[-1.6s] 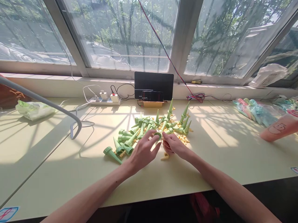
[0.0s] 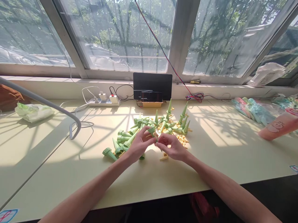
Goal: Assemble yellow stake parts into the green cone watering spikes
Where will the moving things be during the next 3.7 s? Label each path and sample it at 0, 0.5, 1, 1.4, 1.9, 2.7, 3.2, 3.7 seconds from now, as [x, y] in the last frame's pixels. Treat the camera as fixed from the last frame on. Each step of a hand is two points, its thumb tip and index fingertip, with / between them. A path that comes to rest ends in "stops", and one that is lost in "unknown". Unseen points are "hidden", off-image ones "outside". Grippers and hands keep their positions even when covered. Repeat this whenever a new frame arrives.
green cone watering spike: [154, 134] [155, 135] [157, 137] [157, 138] [157, 139] [157, 139] [155, 138] [157, 148]
left hand: [159, 139]/[154, 134] [160, 140]/[155, 135] [162, 145]/[158, 136] [163, 147]/[158, 139] [163, 146]/[160, 138] [163, 147]/[160, 138] [158, 141]/[157, 132] [154, 137]/[155, 132]
right hand: [157, 144]/[160, 147] [157, 144]/[159, 145] [157, 144]/[161, 147] [157, 146]/[161, 146] [157, 147]/[161, 147] [158, 146]/[161, 148] [161, 137]/[161, 140] [159, 140]/[164, 147]

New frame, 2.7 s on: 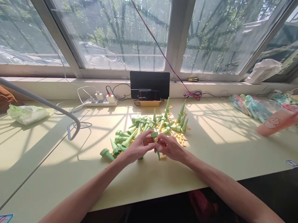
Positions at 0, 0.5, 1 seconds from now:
green cone watering spike: [156, 138] [153, 137] [155, 147]
left hand: [161, 146]/[158, 138] [156, 140]/[156, 132] [153, 137]/[154, 131]
right hand: [156, 146]/[160, 147] [159, 136]/[159, 139] [157, 139]/[162, 145]

